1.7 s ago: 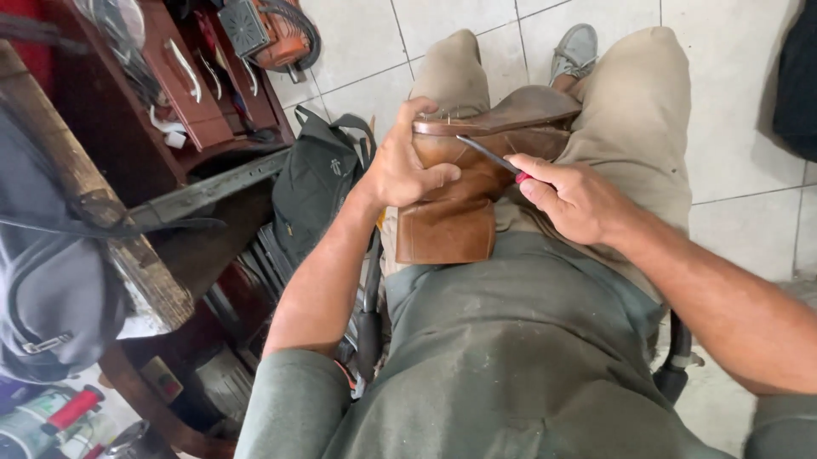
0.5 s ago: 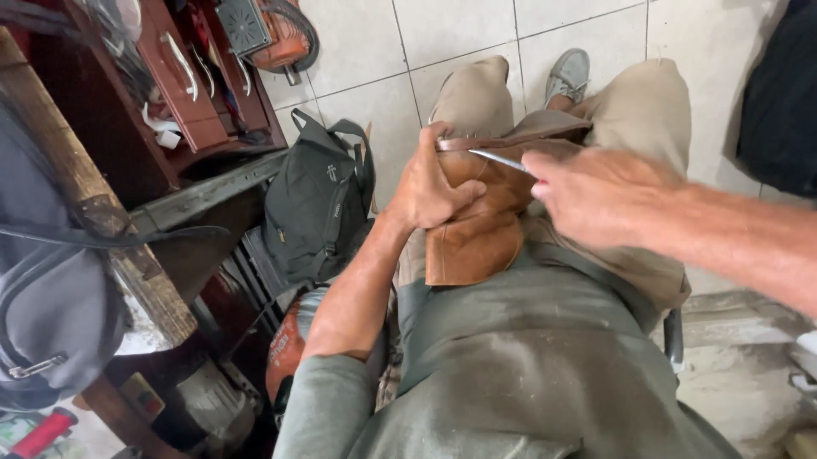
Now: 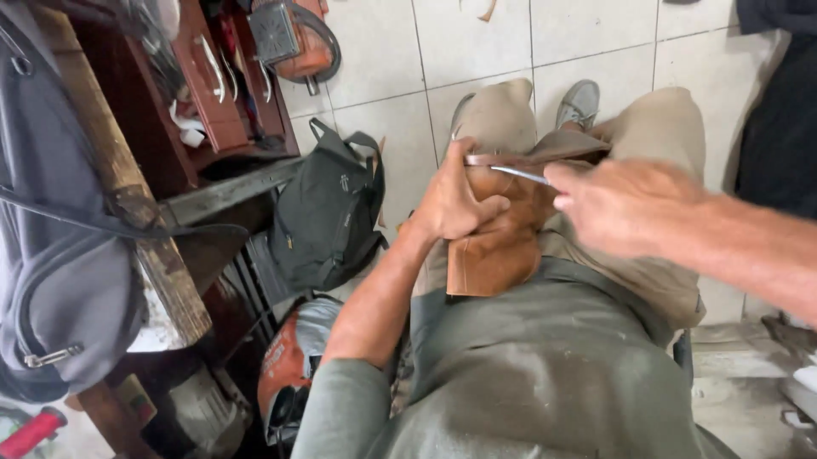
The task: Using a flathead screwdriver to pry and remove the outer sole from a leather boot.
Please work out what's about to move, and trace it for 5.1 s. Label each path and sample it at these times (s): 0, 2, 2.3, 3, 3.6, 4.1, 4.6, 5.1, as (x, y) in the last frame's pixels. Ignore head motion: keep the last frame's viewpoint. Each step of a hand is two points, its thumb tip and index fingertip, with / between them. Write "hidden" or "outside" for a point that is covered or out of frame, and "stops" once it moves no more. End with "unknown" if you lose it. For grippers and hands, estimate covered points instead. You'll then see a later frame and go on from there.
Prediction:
brown leather boot: (511, 210) (525, 211) (531, 214) (522, 220) (521, 221) (516, 225) (521, 225) (574, 248)
red-handled flathead screwdriver: (546, 181) (584, 214) (584, 211) (588, 211) (572, 184) (558, 190) (550, 209) (634, 257)
left hand: (506, 202)/(475, 143) (532, 215)/(493, 141) (540, 216)/(504, 149) (537, 217)/(505, 171) (533, 220)/(497, 170) (527, 220)/(487, 166) (545, 232)/(500, 168) (613, 254)/(578, 191)
right hand: (556, 199)/(556, 201) (599, 235)/(590, 207) (603, 233)/(590, 209) (609, 241)/(595, 213) (606, 215)/(585, 191) (590, 223)/(565, 190) (600, 246)/(571, 215) (644, 274)/(636, 240)

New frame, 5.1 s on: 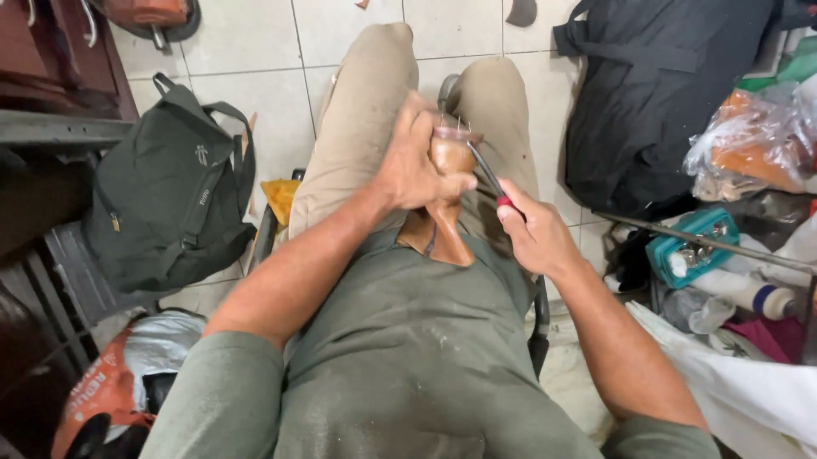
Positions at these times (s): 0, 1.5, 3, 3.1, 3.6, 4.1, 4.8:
brown leather boot: (447, 182) (440, 172) (476, 184) (482, 182) (478, 181) (474, 177) (470, 170)
red-handled flathead screwdriver: (498, 190) (479, 155) (582, 247) (569, 244) (579, 224) (583, 210) (579, 199)
left hand: (480, 182)/(446, 126) (460, 172)/(426, 118) (503, 223)/(520, 165) (515, 225)/(523, 163) (504, 218)/(518, 160) (502, 213)/(518, 157) (508, 206)/(511, 152)
right hand: (507, 204)/(498, 174) (500, 168)/(488, 158) (590, 267)/(578, 239) (584, 265)/(573, 239) (599, 245)/(579, 220) (603, 235)/(592, 217) (598, 219)/(577, 203)

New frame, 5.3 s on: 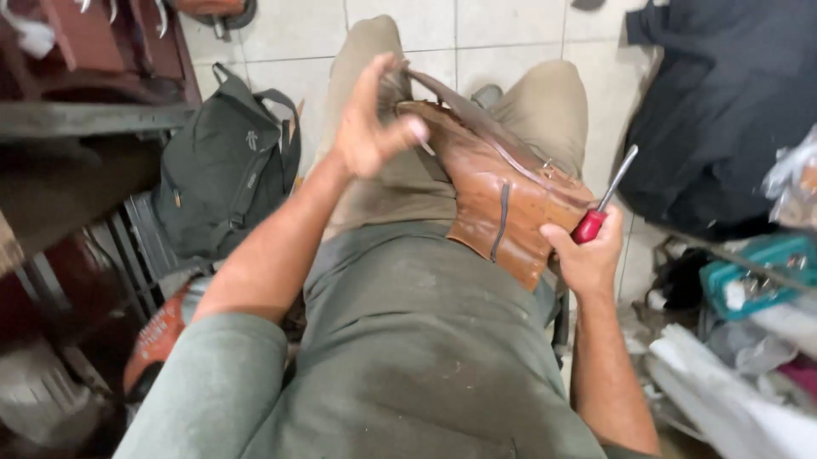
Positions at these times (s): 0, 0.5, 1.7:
brown leather boot: (500, 181) (507, 175) outside
red-handled flathead screwdriver: (603, 203) (608, 197) outside
left hand: (410, 116)/(388, 52) (510, 356)/(533, 333) outside
right hand: (547, 224)/(589, 206) (561, 216)/(594, 202) outside

